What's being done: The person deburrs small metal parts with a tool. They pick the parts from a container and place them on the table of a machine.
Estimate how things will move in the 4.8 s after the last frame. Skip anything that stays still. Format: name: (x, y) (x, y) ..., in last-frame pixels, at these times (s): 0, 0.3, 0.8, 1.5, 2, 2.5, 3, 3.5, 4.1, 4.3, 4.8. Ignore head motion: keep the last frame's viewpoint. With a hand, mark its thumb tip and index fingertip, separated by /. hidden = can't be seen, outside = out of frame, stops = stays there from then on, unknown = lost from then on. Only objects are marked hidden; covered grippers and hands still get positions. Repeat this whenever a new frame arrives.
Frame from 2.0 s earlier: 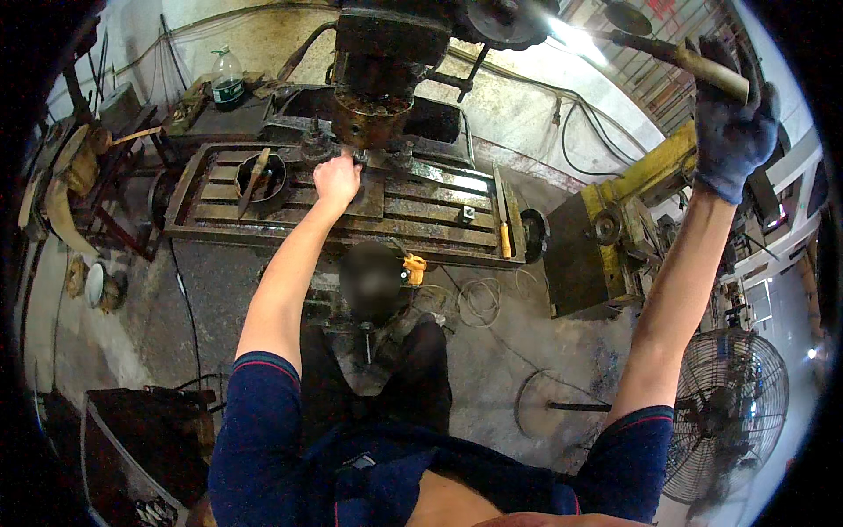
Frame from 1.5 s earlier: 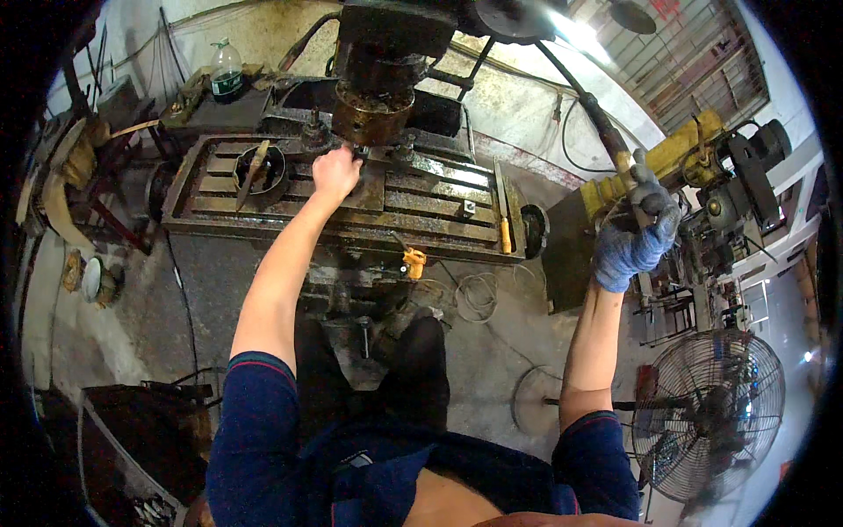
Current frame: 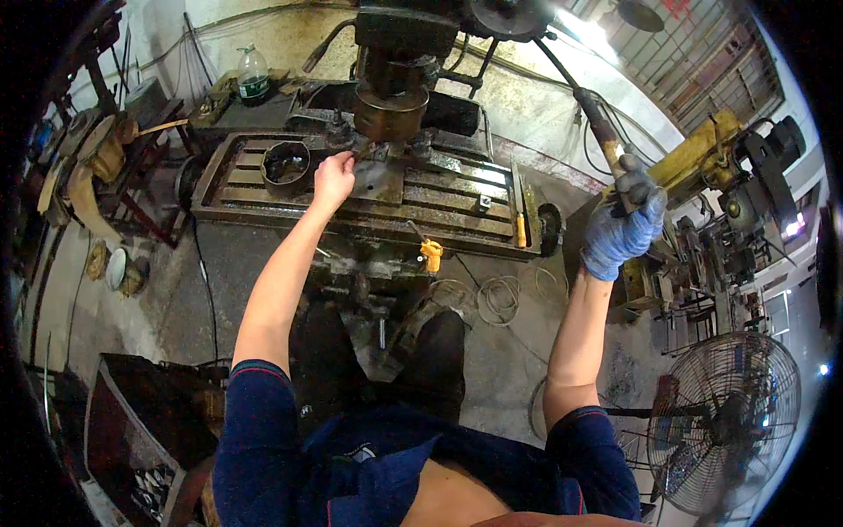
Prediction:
machine feed lever with pipe handle: (595, 119) (584, 121) (580, 132) (595, 154) (603, 132) (636, 102) (673, 69) stops
wooden-handled oil brush: (364, 155) (354, 161) (279, 164) stops
yellow air blow gun: (431, 250) (431, 250) (431, 250) (431, 250) (431, 250) (431, 250) (431, 250) (439, 242) (410, 192) (402, 239) (462, 228)
small square metal part: hidden hidden hidden hidden hidden (135, 472) (96, 442) (173, 192) (308, 251) (316, 239) (371, 173)
left hand: (352, 160)/(350, 154) (336, 169)/(337, 165) (273, 181)/(268, 166) (165, 169)/(158, 150) (113, 456)/(104, 450) (140, 482)/(130, 471) (100, 443)/(91, 440) (183, 194)/(171, 185) (316, 249)/(306, 252) (320, 237)/(312, 242) (371, 177)/(364, 171)
right hand: (662, 195)/(629, 184) (647, 202)/(618, 194) (627, 211)/(600, 214) (640, 197)/(633, 179) (668, 165)/(668, 142) unknown

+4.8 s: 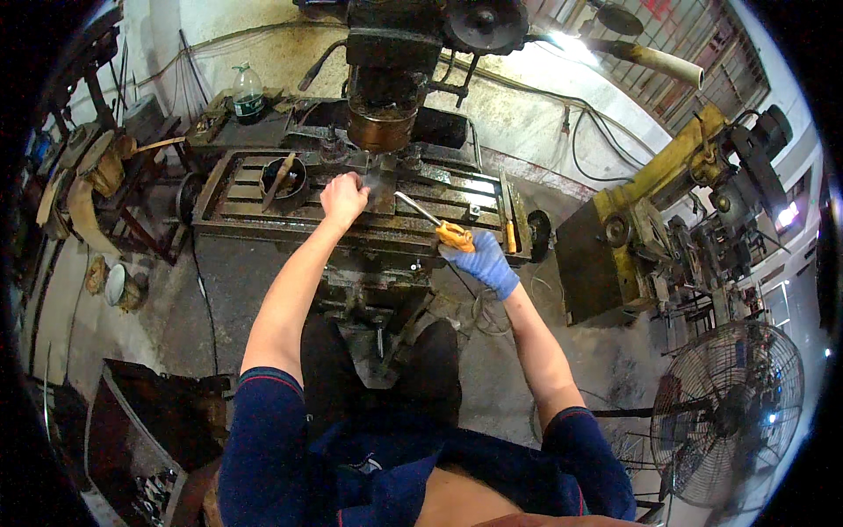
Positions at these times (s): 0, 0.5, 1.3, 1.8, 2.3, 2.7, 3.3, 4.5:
machine feed lever with pipe handle: (635, 54) (635, 54) (635, 54) (578, 92) (566, 114) (568, 116) (571, 119) (552, 136)
wooden-handled oil brush: (279, 179) (279, 179) (279, 179) (279, 179) (279, 179) (279, 179) (341, 163) (356, 193)
yellow air blow gun: (452, 235) (421, 264) stops
small square metal part: (364, 186) (361, 182) (373, 163) (369, 165) (369, 166) (369, 166) hidden hidden
left hand: (364, 190)/(357, 184) (356, 189)/(359, 181) (368, 174)/(359, 166) (370, 174)/(358, 169) (355, 176)/(345, 171) (272, 198)/(262, 180) (333, 169)/(335, 165) (339, 198)/(343, 193)
right hand: (439, 255)/(440, 245) (428, 271)/(438, 266) (588, 189)/(593, 178) (689, 156)/(664, 125) (646, 175)/(617, 158) (641, 182)/(616, 164) (641, 187)/(618, 165) (605, 207)/(576, 205)

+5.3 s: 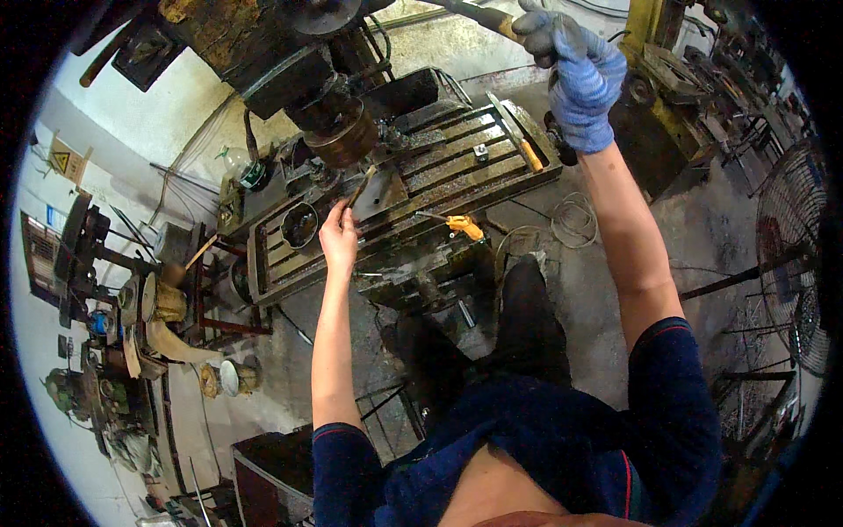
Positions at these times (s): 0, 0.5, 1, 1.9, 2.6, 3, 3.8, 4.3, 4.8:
machine feed lever with pipe handle: (485, 17) hidden hidden hidden outside stops
wooden-handled oil brush: (358, 190) (365, 174) (329, 195) (294, 226) stops
yellow air blow gun: (462, 225) (462, 225) (462, 225) (460, 223) (425, 195) (422, 200) (424, 313) (425, 318) (420, 329)
left hand: (349, 210)/(346, 201) (357, 191)/(355, 183) (324, 218)/(318, 211) (287, 260)/(275, 254) (371, 305)/(369, 293) (362, 312)/(362, 303) (372, 286)/(375, 278) (376, 294)/(379, 289) (373, 312)/(376, 314)
right hand: (562, 27)/(536, 40) outside outside (460, 244)/(465, 234) (435, 218)/(459, 205) (431, 222)/(453, 211) (444, 335)/(457, 316) (444, 335)/(457, 320) (438, 347)/(452, 332)

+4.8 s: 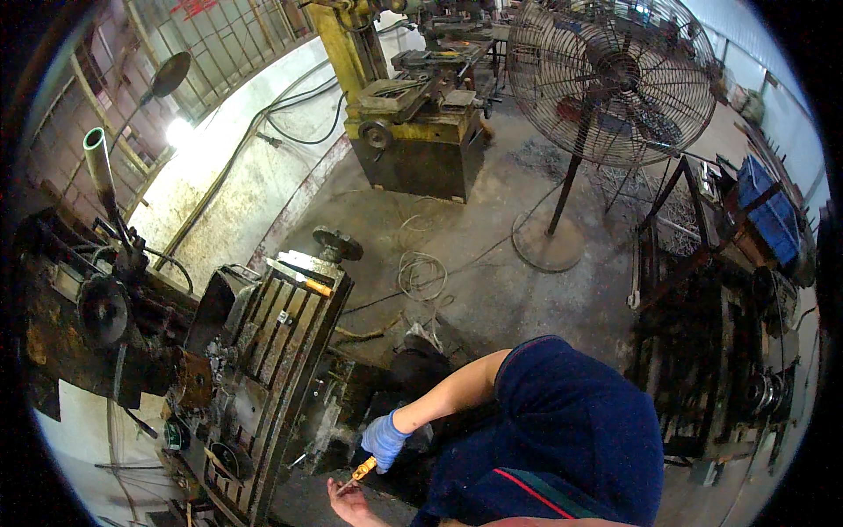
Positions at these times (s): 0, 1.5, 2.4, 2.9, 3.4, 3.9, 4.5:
yellow air blow gun: (365, 468) (382, 467) (385, 477) (374, 479) (390, 473) stops
left hand: (328, 483)/(331, 482) (342, 483)/(345, 475) (346, 493)/(359, 494) (347, 513)/(349, 512) outside outside outside
right hand: (383, 471)/(384, 452) (398, 470)/(397, 449) (403, 478)/(403, 458) (397, 479)/(397, 460) (409, 472)/(404, 463) (399, 474)/(396, 461) (404, 471)/(398, 457)

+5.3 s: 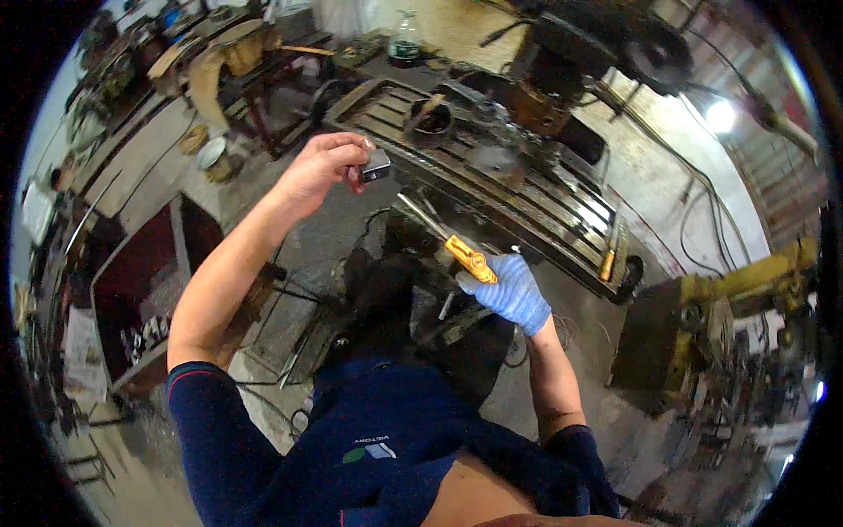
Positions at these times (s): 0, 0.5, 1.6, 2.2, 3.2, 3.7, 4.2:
machine feed lever with pipe handle: (771, 116) (771, 116) (771, 116) (771, 117) (714, 172) stops
yellow air blow gun: (466, 257) (567, 228) (528, 246) stops
small square metal part: (374, 166) (486, 164) (516, 146) stops
left hand: (364, 152)/(372, 152) (485, 173)/(482, 165) (509, 156)/(510, 147) (511, 150)/(501, 137) (506, 149)/(492, 143) stops
right hand: (460, 280)/(469, 270) (551, 242)/(554, 241) (554, 303)/(552, 304) unknown

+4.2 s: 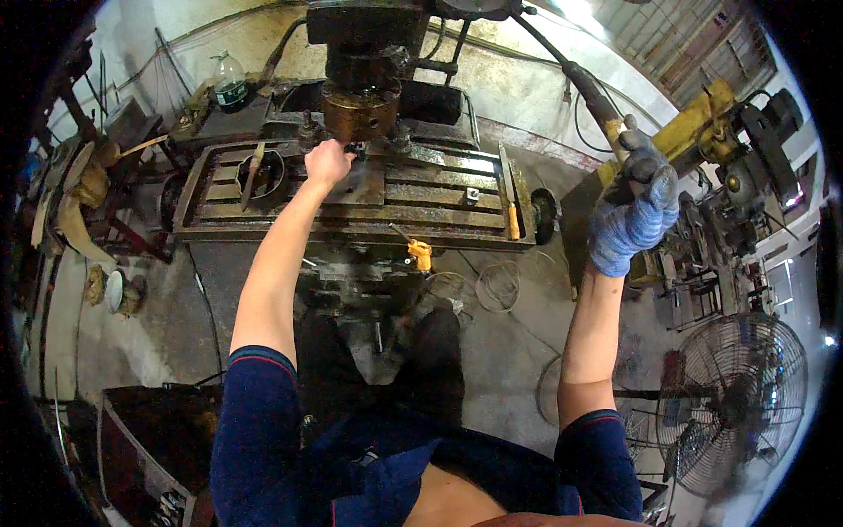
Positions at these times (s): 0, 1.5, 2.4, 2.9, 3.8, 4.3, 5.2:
machine feed lever with pipe handle: (599, 105) (598, 99) (601, 100) (594, 99) (585, 114) (568, 112) (601, 113)
wooden-handled oil brush: (252, 174) (253, 178) (222, 200) (314, 157) (319, 166) (247, 170) (242, 180)
left hand: (352, 156)/(338, 153) (242, 184)/(242, 182) (197, 206)/(199, 205) (297, 160)/(299, 159) (301, 170)/(305, 170) (230, 184)/(235, 177) (208, 203)/(208, 191)
right hand: (661, 180)/(638, 168) (670, 170)/(642, 169) (667, 176)/(642, 165) (674, 176)/(640, 170) (653, 193)/(616, 196) (628, 203)/(598, 204) (663, 189)/(646, 154)

